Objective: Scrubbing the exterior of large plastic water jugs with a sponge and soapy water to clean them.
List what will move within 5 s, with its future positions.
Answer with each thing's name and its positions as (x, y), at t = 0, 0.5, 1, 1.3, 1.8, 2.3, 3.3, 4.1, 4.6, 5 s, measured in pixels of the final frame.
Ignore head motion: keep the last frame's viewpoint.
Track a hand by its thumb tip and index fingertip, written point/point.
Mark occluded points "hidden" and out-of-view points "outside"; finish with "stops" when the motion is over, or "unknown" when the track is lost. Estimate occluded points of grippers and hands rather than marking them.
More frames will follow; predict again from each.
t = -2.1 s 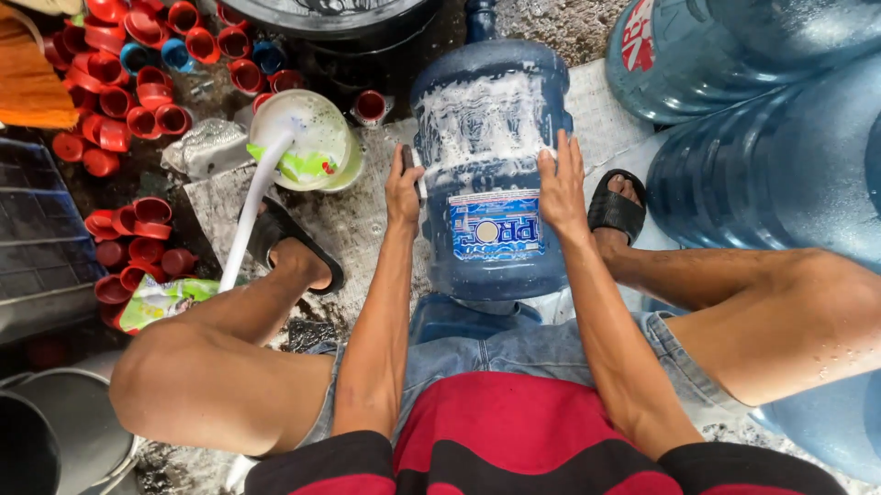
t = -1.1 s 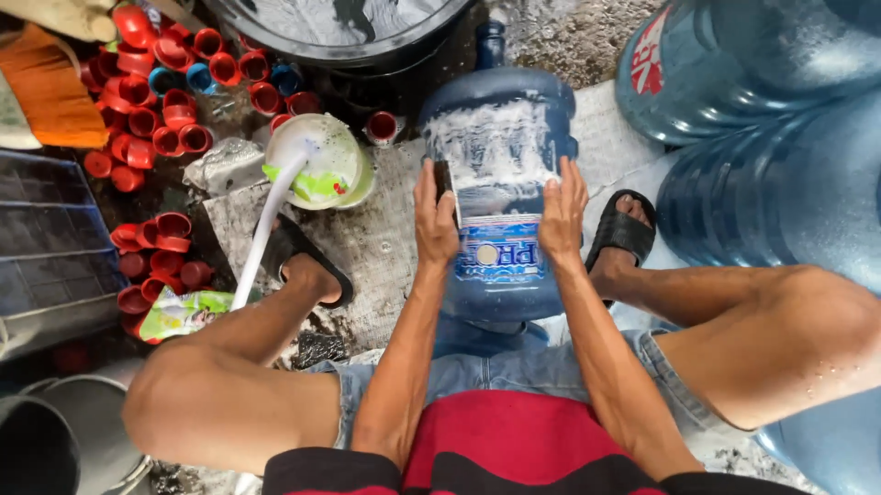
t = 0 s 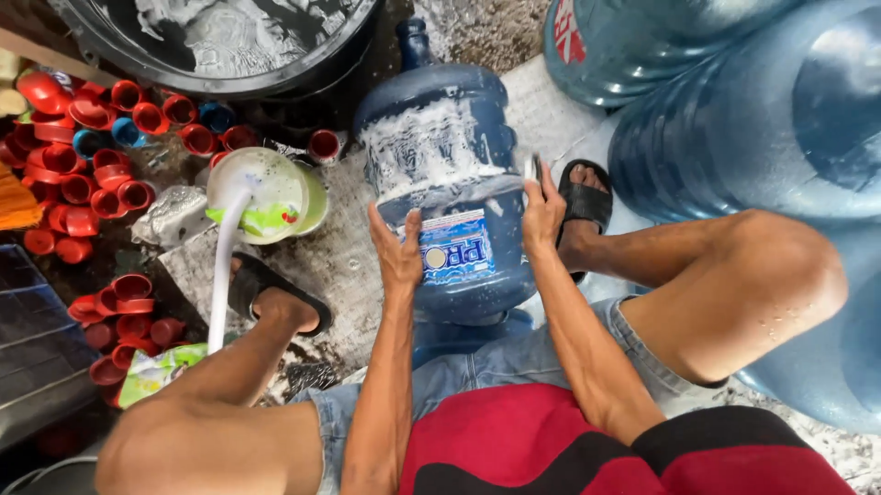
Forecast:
blue water jug with blue label: (445, 190) (433, 195) (435, 189) (432, 192) (430, 201) (422, 195) (417, 187) (426, 195) (463, 185) (450, 195)
black and white scrubbing sponge: (533, 172) (462, 194) (524, 158) (516, 157) (507, 171) (508, 168) (481, 178) (504, 182) (545, 172) (526, 170)
left hand: (416, 205)/(370, 199) (401, 216)/(361, 215) (414, 214)/(361, 214) (408, 219)/(363, 219) (407, 218)/(361, 209) (388, 222)/(349, 220) (374, 218)/(342, 219) (357, 233)/(372, 227) (420, 206)/(399, 183) (380, 210)/(381, 199)
right hand: (516, 185)/(529, 159) (469, 196)/(474, 162) (507, 176)/(520, 146) (502, 180)/(514, 157) (496, 187)/(507, 160) (495, 189)/(506, 158) (487, 200)/(494, 170) (502, 186)/(507, 166) (530, 180)/(540, 164) (522, 162)/(535, 147)

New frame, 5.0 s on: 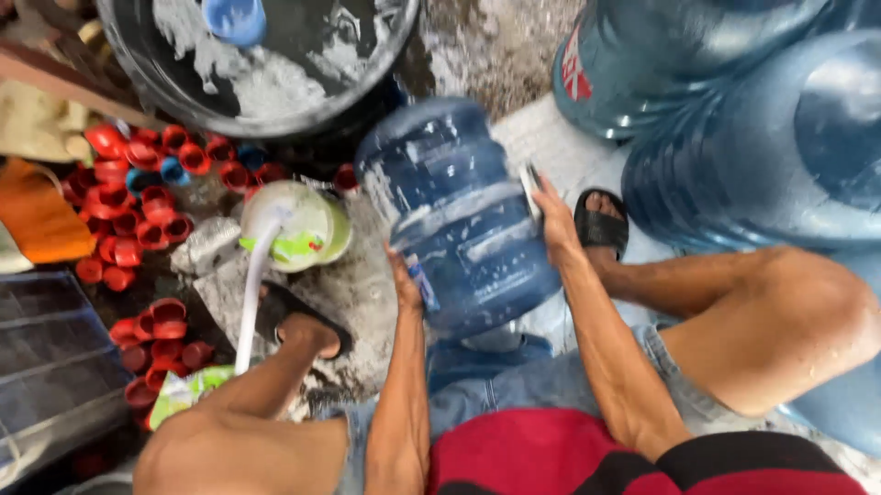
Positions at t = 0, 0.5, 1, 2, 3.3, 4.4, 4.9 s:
blue water jug with blue label: (458, 216) (444, 198) (436, 207) (445, 206) (431, 211) (426, 198) (444, 201)
black and white scrubbing sponge: (530, 188) (521, 184) (496, 193) (527, 212) (511, 198) (492, 210) (518, 201)
left hand: (392, 233)/(394, 222) (437, 229)/(418, 195) (437, 231)/(414, 202) (405, 238)/(404, 221) (393, 237)/(362, 221) (400, 234)/(369, 217) (427, 232)/(395, 209)
right hand: (525, 181)/(538, 166) (513, 210)/(519, 181) (481, 221)/(486, 184) (529, 208)/(531, 187) (511, 212)/(525, 183) (487, 210)/(517, 193) (504, 200)/(529, 189)

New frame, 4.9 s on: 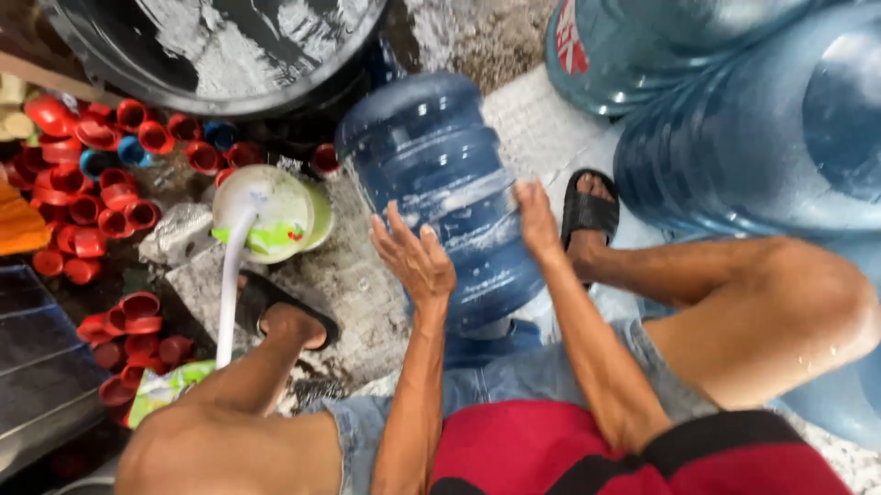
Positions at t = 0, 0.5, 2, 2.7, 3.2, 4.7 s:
blue water jug with blue label: (440, 197) (439, 182) (467, 189) (442, 187) (440, 194) (419, 204)
black and white scrubbing sponge: (518, 197) (473, 210) (570, 222) (539, 221) (515, 156) (409, 171)
left hand: (423, 229)/(390, 204) (415, 243)/(402, 209) (492, 227)/(474, 192) (431, 217)/(389, 194) (430, 220)/(400, 192) (424, 180)/(397, 154)
right hand: (503, 195)/(529, 184) (456, 230)/(512, 181) (535, 221)/(571, 202) (542, 205)/(552, 205) (502, 150)/(538, 147) (455, 168)/(453, 132)

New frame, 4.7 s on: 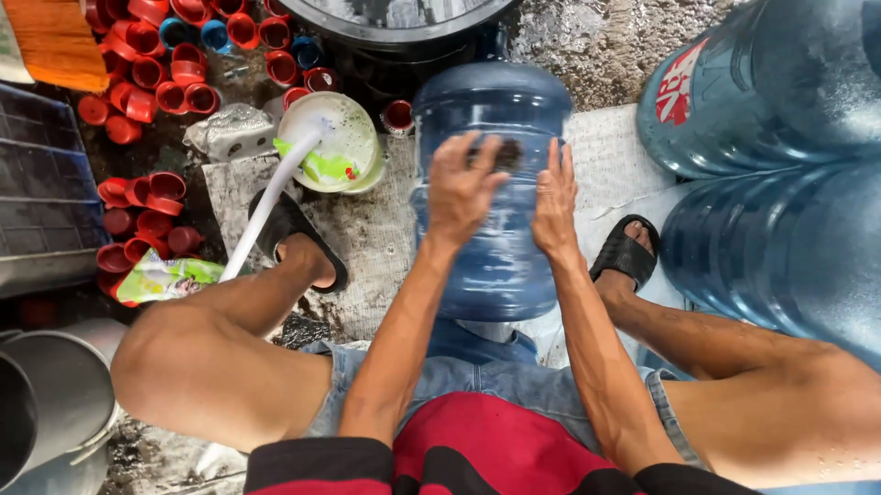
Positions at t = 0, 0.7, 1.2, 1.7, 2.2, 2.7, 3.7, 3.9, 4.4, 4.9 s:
blue water jug with blue label: (490, 190) (494, 183) (513, 184) (516, 174) (539, 156) (531, 157) (521, 150) stops
black and white scrubbing sponge: (498, 155) (421, 168) (388, 114) hidden hidden hidden (491, 249) (430, 211) (485, 223) (384, 189)
left hand: (506, 170)/(496, 134) (431, 170)/(409, 146) (384, 118)/(371, 105) (374, 129)/(367, 130) (472, 223)/(463, 188) (489, 235)/(484, 195) (491, 247)/(487, 210) (453, 221)/(435, 187) (488, 221)/(483, 185) (406, 194)/(385, 171)
right hand: (543, 173)/(555, 139) (544, 180)/(567, 150) (469, 235)/(484, 192) (494, 203)/(497, 179) (530, 211)/(581, 194) (522, 214)/(578, 201) (518, 202)/(565, 186) (516, 202)/(565, 183) (519, 201)/(562, 183) (485, 210)/(561, 181)

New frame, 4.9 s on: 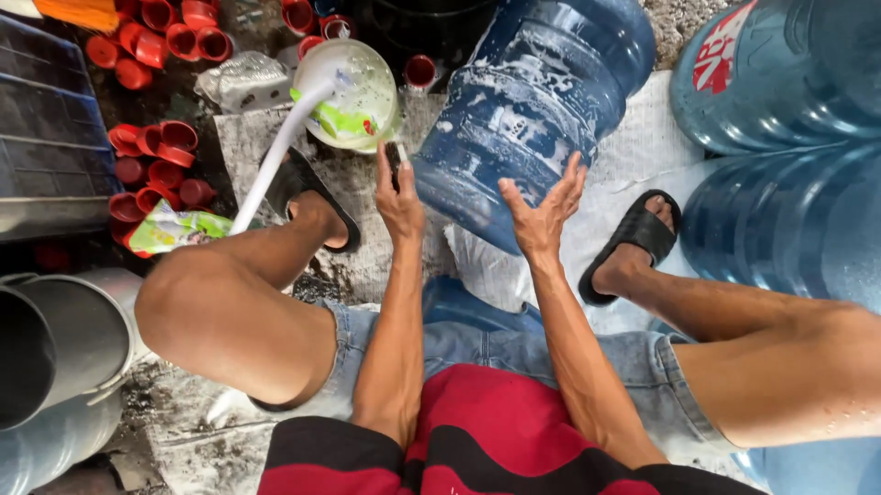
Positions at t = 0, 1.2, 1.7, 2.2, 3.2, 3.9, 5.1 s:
blue water jug with blue label: (534, 117) (530, 104) (530, 118) (535, 107) (540, 165) (574, 7) outside
black and white scrubbing sponge: (395, 164) (517, 210) (507, 205) (505, 221) (750, 137) (531, 128) (499, 12)
left hand: (418, 169)/(396, 145) (513, 217)/(509, 174) (507, 211)/(510, 171) (473, 163)/(400, 144) (372, 220)/(353, 191) (505, 90)/(474, 84) (500, 49)/outside
right hand: (498, 186)/(577, 155) (535, 183)/(576, 162) (530, 209)/(540, 173) (481, 211)/(535, 194) (781, 133)/(784, 104) (516, 123)/(590, 33) (594, 67)/(660, 13)

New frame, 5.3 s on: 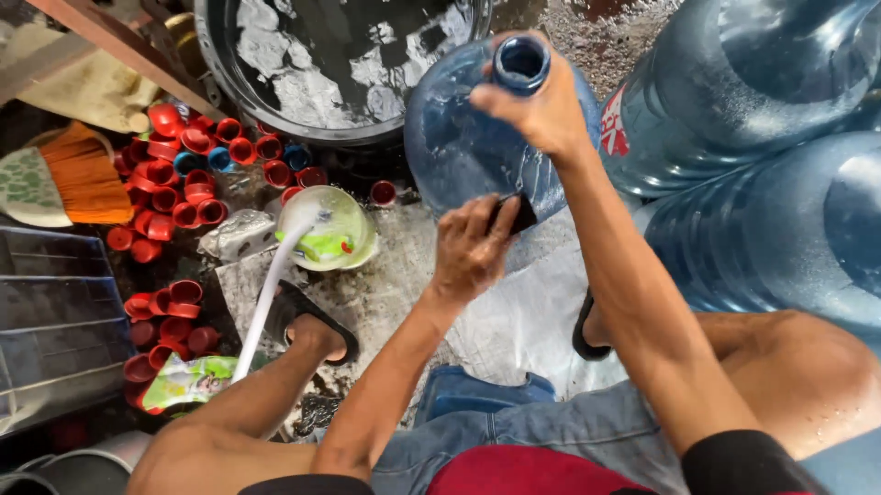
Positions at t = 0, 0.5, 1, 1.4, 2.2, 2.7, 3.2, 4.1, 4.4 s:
blue water jug with blue label: (498, 131) (511, 133) (505, 156) (517, 149) (506, 143) (502, 158) (506, 149) (492, 161) (493, 156)
black and white scrubbing sponge: (513, 214) (407, 123) hidden hidden (429, 128) (434, 100) (433, 150) (432, 229) (399, 184)
left hand: (513, 205)/(515, 183) (427, 171)/(409, 137) (452, 167)/(453, 141) (474, 190)/(471, 157) (455, 155)/(443, 114) (442, 112)/(434, 76) (471, 141)/(462, 90) (461, 223)/(412, 206) (436, 190)/(385, 169)
right hand: (492, 96)/(505, 64) (493, 93)/(507, 79) (493, 129)/(497, 109) (496, 119)/(504, 90) (490, 89)/(521, 65) (500, 121)/(506, 90) (504, 121)/(508, 90) (502, 115)/(513, 92) (506, 93)/(521, 78)

